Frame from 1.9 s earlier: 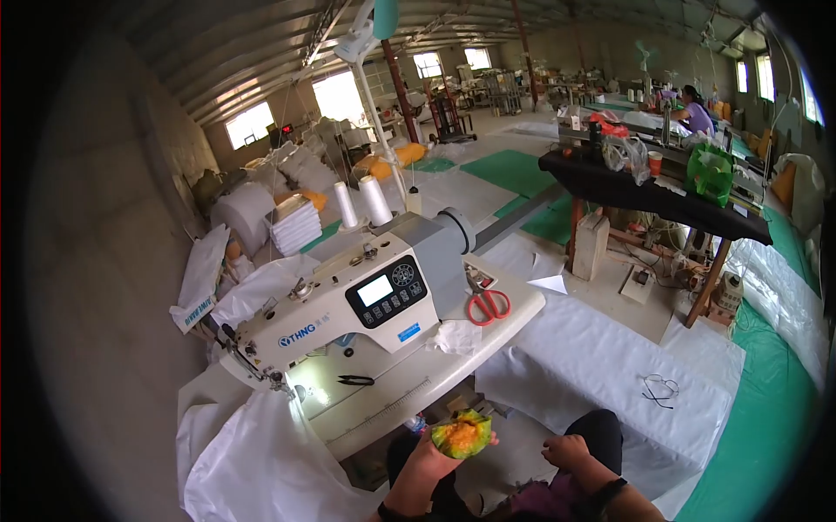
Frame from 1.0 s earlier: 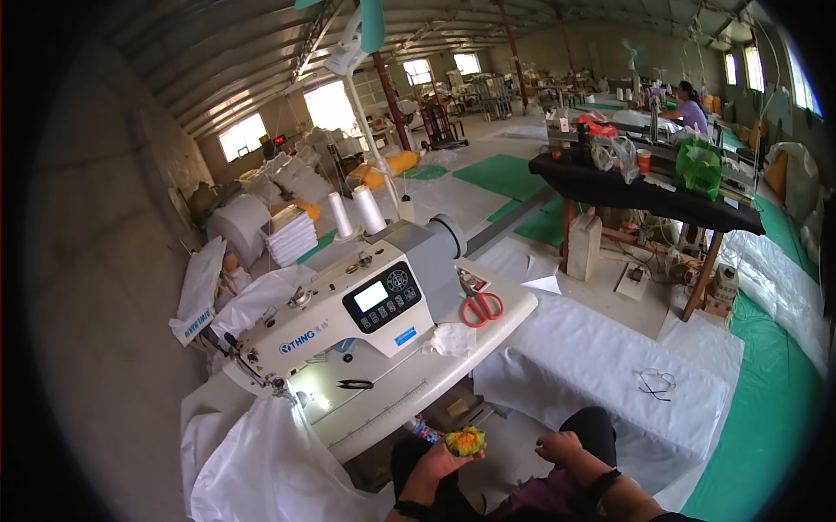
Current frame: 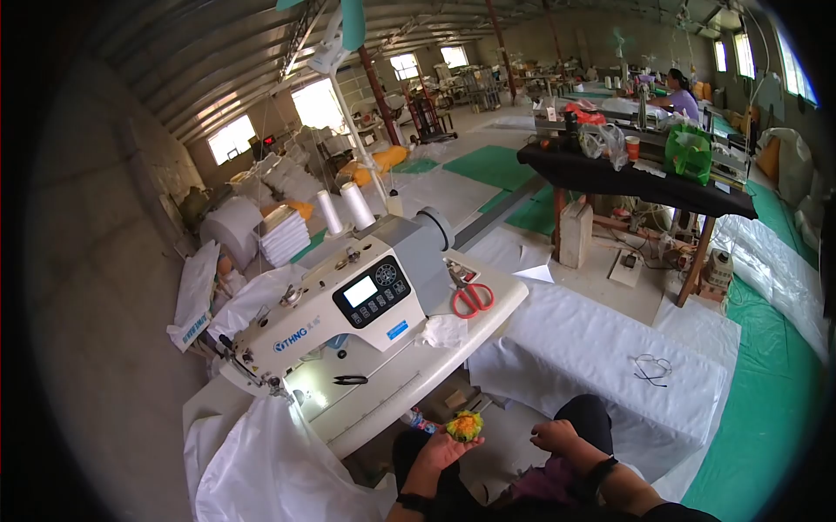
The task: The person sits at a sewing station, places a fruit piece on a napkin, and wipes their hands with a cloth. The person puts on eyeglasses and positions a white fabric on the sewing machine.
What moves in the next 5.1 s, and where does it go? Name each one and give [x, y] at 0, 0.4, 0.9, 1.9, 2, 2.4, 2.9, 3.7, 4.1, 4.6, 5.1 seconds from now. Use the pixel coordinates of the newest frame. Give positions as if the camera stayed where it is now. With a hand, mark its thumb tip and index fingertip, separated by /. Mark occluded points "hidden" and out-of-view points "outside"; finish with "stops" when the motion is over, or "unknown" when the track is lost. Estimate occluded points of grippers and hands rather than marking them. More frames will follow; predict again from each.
green melon with orange flesh: [464, 427] [465, 426] [467, 427] [451, 403] [441, 385] [448, 387] [470, 477] [474, 487] [477, 493] [450, 486] [416, 366]
left hand: [447, 430]/[468, 417] [442, 427]/[469, 419] [446, 427]/[471, 420] [434, 413]/[448, 395] [422, 398]/[440, 378] [434, 416]/[439, 357] [422, 509]/[460, 413] outside/[498, 482] [419, 460]/[470, 439] [411, 466]/[452, 437] [395, 387]/[410, 353]

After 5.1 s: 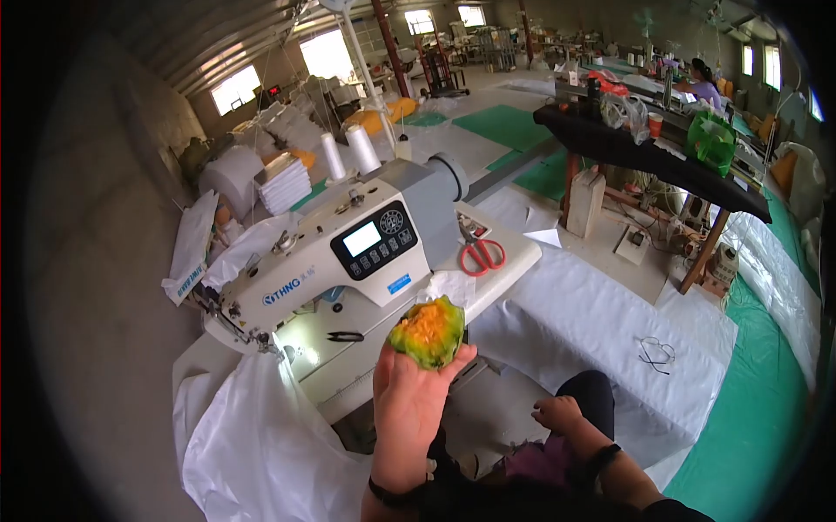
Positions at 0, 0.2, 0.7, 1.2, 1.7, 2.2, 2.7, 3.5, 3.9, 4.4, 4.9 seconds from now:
green melon with orange flesh: [427, 331] [432, 336] [434, 355] [442, 368] [453, 380] [462, 426] outside [483, 510] [464, 492] [456, 387] [452, 417]
left hand: [401, 356]/[420, 315] [403, 356]/[425, 320] [398, 372]/[435, 344] [408, 389]/[435, 350] [425, 403]/[448, 359] [381, 434]/[459, 377] outside/[554, 502] outside [353, 486]/[517, 442] [413, 406]/[455, 369] [425, 418]/[459, 406]

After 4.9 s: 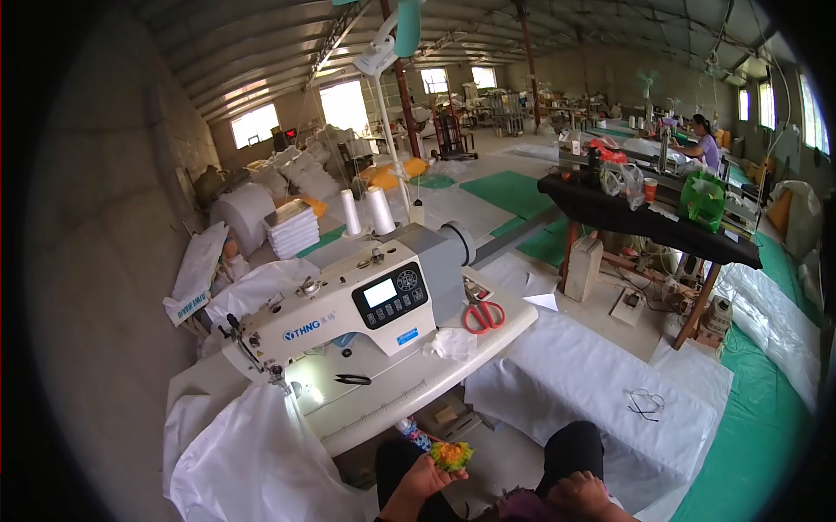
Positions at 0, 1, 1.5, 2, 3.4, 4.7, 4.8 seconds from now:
green melon with orange flesh: [451, 455] [435, 445] [382, 441] [398, 444] [501, 409] [511, 407] [511, 407]
purple cloth: [525, 506] [580, 473] [571, 509] [623, 516] [609, 468] stops
left hand: [425, 455]/[457, 447] [415, 445]/[437, 435] [362, 445]/[385, 427] [370, 450]/[401, 428] [506, 432]/[483, 385] [476, 432]/[482, 388] [464, 432]/[482, 388]
right hand: [552, 496]/[560, 480] [586, 471]/[580, 456] outside [683, 455]/[663, 462] [514, 440]/[540, 402] [503, 438]/[548, 383] [504, 439]/[547, 381]

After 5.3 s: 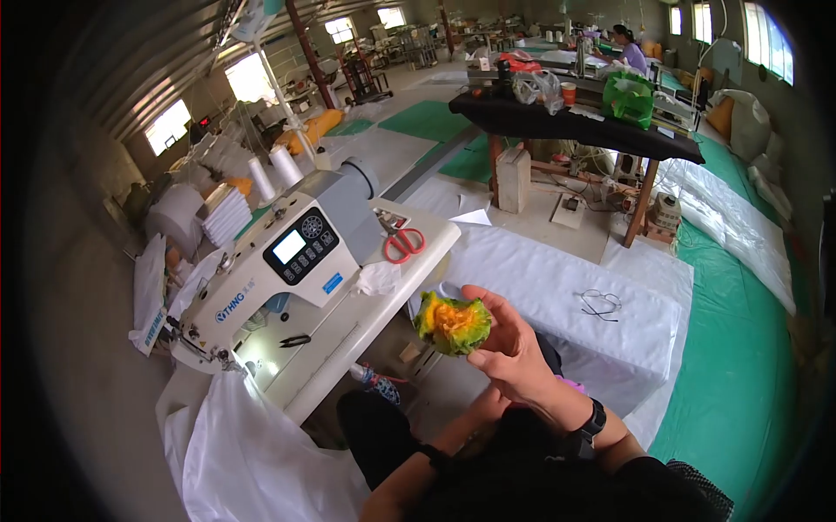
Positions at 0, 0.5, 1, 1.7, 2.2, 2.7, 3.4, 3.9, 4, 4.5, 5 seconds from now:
green melon with orange flesh: [453, 322] [454, 337] [454, 297] [428, 303] [436, 434] [477, 464] [429, 279] [458, 311] [476, 374] [486, 402] [455, 401]
purple cloth: [570, 385] [490, 396] [376, 417] [373, 415] [378, 395] stops
small green piece of melon rind: hidden hidden hidden hidden hidden hidden hidden [410, 371] [388, 358] [366, 309] [367, 267]
left hand: [504, 375]/[503, 361] [470, 366]/[470, 358] [349, 418]/[341, 426] [367, 428]/[354, 412] [428, 444]/[433, 411] [441, 451]/[453, 425] [357, 416]/[526, 458] [363, 349]/[421, 345] [342, 345]/[395, 332] [325, 294]/[372, 285] [347, 243]/[364, 248]
right hand: [469, 357]/[469, 285] [492, 359]/[454, 299] [488, 304]/[450, 286] [457, 314]/[425, 292] [522, 468]/[407, 385] outside/[420, 482] [465, 266]/[429, 277] [496, 297]/[442, 302] [514, 355]/[441, 345] [548, 392]/[418, 421] [491, 393]/[435, 379]

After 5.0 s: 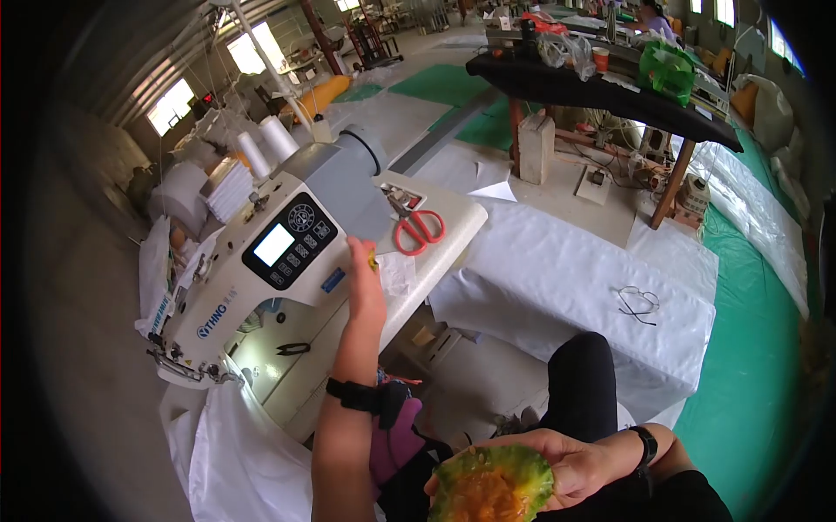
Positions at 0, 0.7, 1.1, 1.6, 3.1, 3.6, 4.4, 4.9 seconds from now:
green melon with orange flesh: [491, 487] [523, 347] [479, 345] [500, 340] [469, 357] [447, 410] [435, 376] [428, 356]
small green piece of melon rind: [374, 262] [392, 263] stops
left hand: [347, 237]/[370, 238] [386, 341]/[349, 307] [402, 295]/[367, 260] [395, 284]/[377, 261] [314, 335]/[315, 322] [312, 337]/[312, 323] [308, 336]/[307, 324] [306, 337]/[302, 324]
right hand: [539, 483]/[464, 450] [575, 344]/[500, 333] [515, 349]/[469, 327] [529, 342]/[492, 322] [522, 365]/[424, 315] [473, 455]/[419, 350] outside [456, 381]/[423, 258]

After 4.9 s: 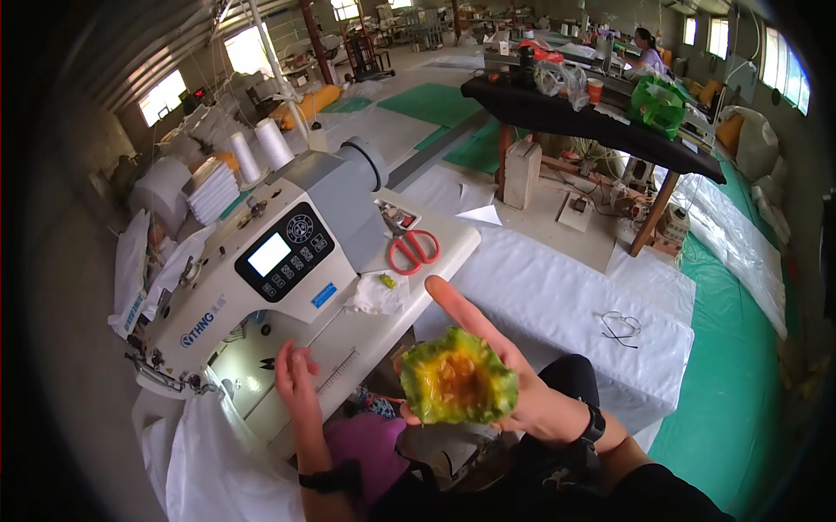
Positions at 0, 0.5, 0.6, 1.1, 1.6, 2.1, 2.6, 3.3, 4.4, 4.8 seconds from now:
green melon with orange flesh: [457, 378] [459, 381] [469, 395] [487, 443] [455, 477] [431, 476] hidden outside [432, 415] [448, 420]
purple cloth: [367, 450] [367, 450] [367, 450] [369, 456] outside stops
left hand: [297, 352]/[292, 339] [286, 371]/[278, 354] [294, 405]/[286, 388] [361, 467]/[350, 454] [468, 520]/[372, 444] [433, 520]/[368, 410] unknown
right hand: [494, 401]/[445, 281] [494, 399]/[437, 321] [503, 409]/[442, 335] [534, 447]/[434, 375] [506, 483]/[392, 410] [474, 494]/[405, 394] [490, 395]/[497, 362] [494, 386]/[502, 355] [463, 447]/[515, 328] [485, 454]/[518, 328]

